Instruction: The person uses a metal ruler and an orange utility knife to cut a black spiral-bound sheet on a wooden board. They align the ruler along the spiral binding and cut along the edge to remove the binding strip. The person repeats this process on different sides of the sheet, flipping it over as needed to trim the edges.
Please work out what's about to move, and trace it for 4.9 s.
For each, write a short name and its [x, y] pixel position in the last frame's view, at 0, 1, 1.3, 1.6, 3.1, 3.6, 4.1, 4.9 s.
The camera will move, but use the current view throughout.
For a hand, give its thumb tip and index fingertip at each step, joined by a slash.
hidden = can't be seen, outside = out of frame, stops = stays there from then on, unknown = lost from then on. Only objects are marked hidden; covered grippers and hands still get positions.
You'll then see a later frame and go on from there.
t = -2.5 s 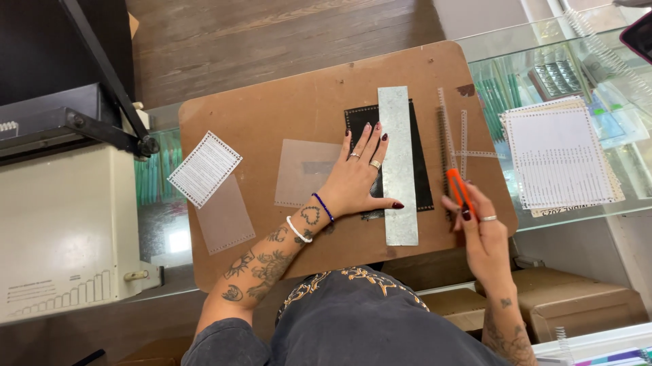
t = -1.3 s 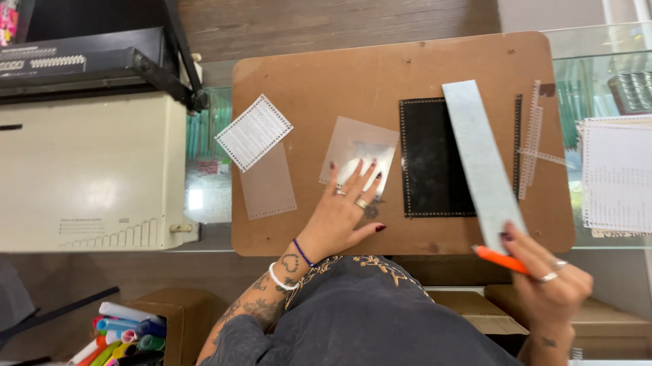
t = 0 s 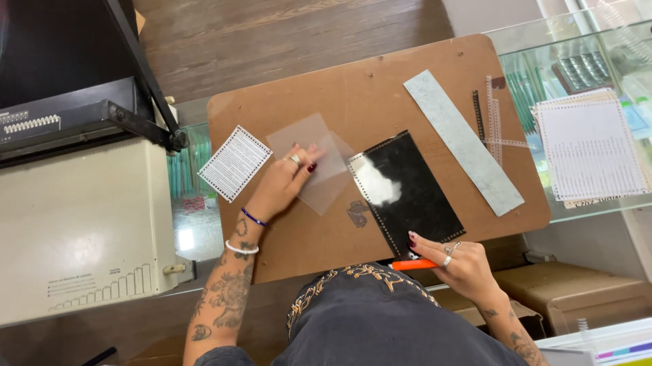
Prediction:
orange utility knife: [416, 264] [500, 252] [493, 225] [477, 193] [475, 165] [480, 160] [497, 173] [480, 180]
black perforated sheet: [406, 193] [441, 183] [421, 174] [407, 172] [403, 159] [402, 157] [397, 160] [399, 162]
large translucent plastic sheet: [302, 144] [285, 119] stops
small translucent plastic sheet: [326, 177] [384, 166] [363, 169] [360, 169] [360, 157] stops
left hand: [317, 163]/[311, 170] [361, 168]/[359, 163] [356, 172]/[344, 143] [349, 172]/[352, 159] [349, 164]/[349, 165] [342, 166]/[341, 165] [348, 167]/[346, 165] [347, 170]/[346, 168]
right hand: [428, 253]/[417, 247] [478, 230]/[465, 223] [486, 213]/[469, 193] [450, 190]/[444, 183] [448, 167]/[441, 152] [454, 162]/[450, 145] [472, 173]/[466, 162] [458, 179]/[450, 172]

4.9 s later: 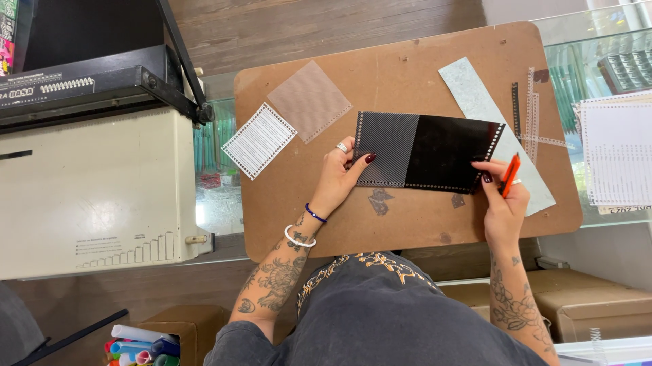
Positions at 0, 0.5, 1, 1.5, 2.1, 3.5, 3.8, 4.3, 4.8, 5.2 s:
orange utility knife: [510, 176] [529, 176] [543, 195] [519, 220] [516, 267] [526, 258] [587, 194] [570, 185] [551, 176] [505, 122]
metal ruler: [499, 132] [499, 132] [499, 132] [518, 140] [512, 163] [495, 160] [489, 159] stops
black perforated sheet: [426, 151] [442, 151] [466, 134] [406, 137] [391, 167] [430, 151] [429, 152] [429, 152] [427, 152] [421, 152]
small translucent plastic sheet: [386, 148] [378, 144] [316, 133] [322, 133] stops
long black perforated strip: [515, 111] [515, 111] [515, 111] [515, 111] [515, 111] [515, 111] [515, 111] [515, 111] [515, 111] [537, 101]
left hand: [371, 156]/[370, 153] [367, 153]/[369, 142] [314, 145]/[283, 116] [386, 154]/[385, 141] [362, 151]/[360, 148] [489, 182]/[487, 124] [490, 184]/[486, 126] [489, 187]/[487, 125] [487, 187]/[482, 125] [488, 188]/[484, 121]
right hand: [486, 174]/[478, 166] [499, 175]/[495, 162] [500, 190]/[506, 171] [524, 210]/[520, 189] [526, 243]/[514, 222] [514, 238]/[498, 222] [566, 207]/[572, 201] [571, 201]/[554, 193] [560, 195]/[556, 175] [514, 145]/[510, 118]

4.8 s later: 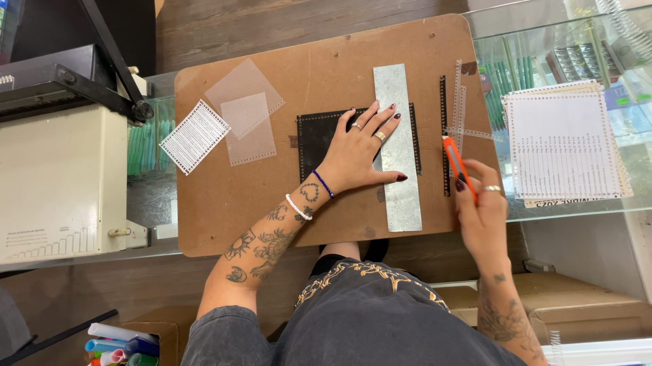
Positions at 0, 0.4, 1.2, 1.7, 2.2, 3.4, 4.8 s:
orange utility knife: [457, 167] [416, 113] [408, 114] [410, 157] [427, 181] [409, 113] [458, 170]
long black perforated strip: [444, 130] [445, 91] [442, 103] stops
right hand: [466, 185]/[463, 165] [424, 136]/[423, 108] [409, 148]/[415, 151] [419, 197]/[419, 164] [437, 213]/[436, 177] [415, 135]/[413, 111] [462, 192]/[463, 154]

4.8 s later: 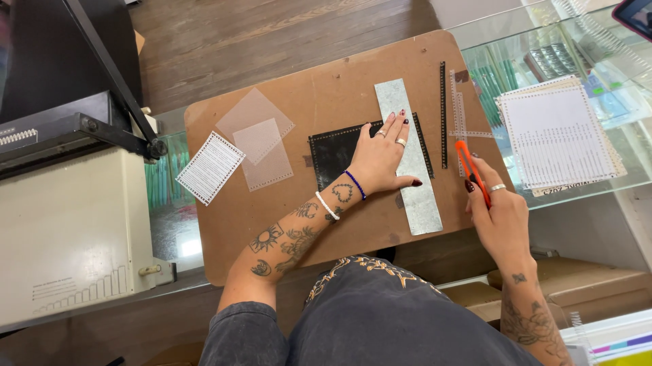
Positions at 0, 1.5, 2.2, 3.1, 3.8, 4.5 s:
orange utility knife: [472, 171] [450, 170] [463, 160] [469, 241] [544, 226] [434, 230]
metal ruler: [410, 157] [409, 157] [409, 157] [432, 174] [464, 166] [408, 166]
black perforated sheet: [357, 156] [356, 159] [354, 159] [364, 161] [362, 160] [379, 164]
short black perforated strip: hidden [425, 145] [440, 128] [447, 133] stops
left hand: [422, 183]/[405, 124] [423, 184]/[407, 123] [422, 184]/[407, 123] [369, 153]/[351, 127] [352, 200]/[340, 165] [386, 225]/[364, 178]
right hand: [479, 191]/[474, 156] [460, 182]/[448, 163] [475, 172]/[463, 150] [470, 246]/[459, 245] [527, 215]/[517, 225] [431, 232]/[426, 234]

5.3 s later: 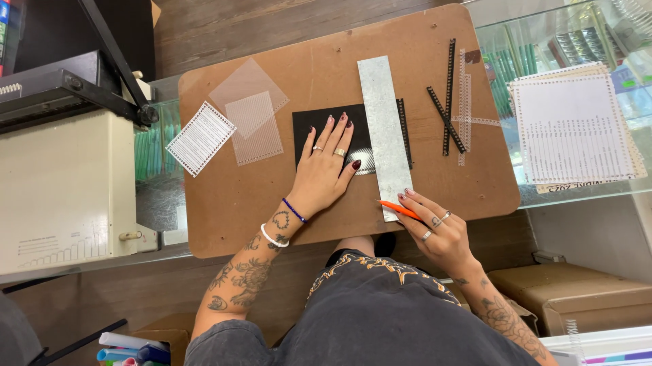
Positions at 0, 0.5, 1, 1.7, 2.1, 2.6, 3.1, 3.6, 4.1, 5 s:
orange utility knife: [401, 210] [398, 210] [401, 208] [485, 184] [441, 170] [406, 111] [397, 104] [398, 106] [401, 129] [406, 166]
black perforated sheet: [348, 140] [345, 139] [344, 139] [339, 139] [337, 140] [332, 140] stops
left hand: [358, 161]/[351, 124] [393, 159]/[389, 112] [398, 169]/[391, 112] [395, 167]/[389, 111] [394, 168]/[388, 112] [393, 171]/[388, 110] [394, 172]/[391, 110] stops
right hand: [403, 217]/[397, 215] [398, 220]/[393, 217] [398, 215]/[396, 214] [473, 206]/[470, 181] [444, 189]/[447, 163] [416, 131]/[411, 105] [404, 132]/[400, 109] [406, 137]/[401, 114] [408, 165]/[404, 136] [414, 206]/[410, 172]

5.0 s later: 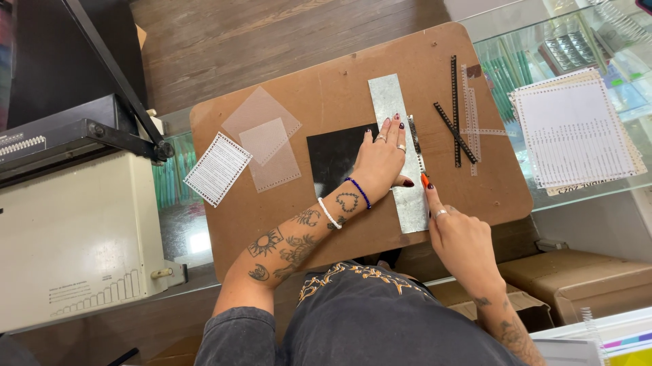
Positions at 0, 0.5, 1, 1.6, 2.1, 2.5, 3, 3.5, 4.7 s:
orange utility knife: [426, 182] [439, 155] [412, 131] [416, 152] [426, 188] [447, 206] [425, 236] [483, 213] [483, 213]
metal ruler: [404, 155] [403, 153] [405, 154] [408, 154] [408, 155] [405, 155] [409, 166] [433, 152] [437, 153]
black perforated sheet: [344, 159] [343, 159] [346, 161] [350, 161] [348, 162] [344, 160] [353, 160] [361, 189] [361, 190]
small translucent plastic sheet: [270, 155] [270, 155] [270, 155] [270, 155] [270, 155] [270, 155] [270, 155] [270, 155] [272, 137]
short black perforated strip: [417, 144] [417, 144] [417, 144] [417, 144] [417, 144] [451, 158] [466, 160] stops
left hand: [412, 188]/[401, 128] [411, 187]/[401, 128] [410, 190]/[403, 127] [414, 192]/[407, 127] [413, 193]/[405, 127] [412, 190]/[401, 126] [382, 189]/[366, 143] [365, 202]/[356, 169] [273, 107]/[269, 111]
right hand: [438, 220]/[430, 188] [450, 182]/[443, 150] [422, 150]/[415, 126] [430, 185]/[422, 155] [441, 229]/[432, 195] [463, 242]/[432, 209] [432, 243]/[421, 238] [481, 212]/[474, 215] [477, 218]/[475, 219]

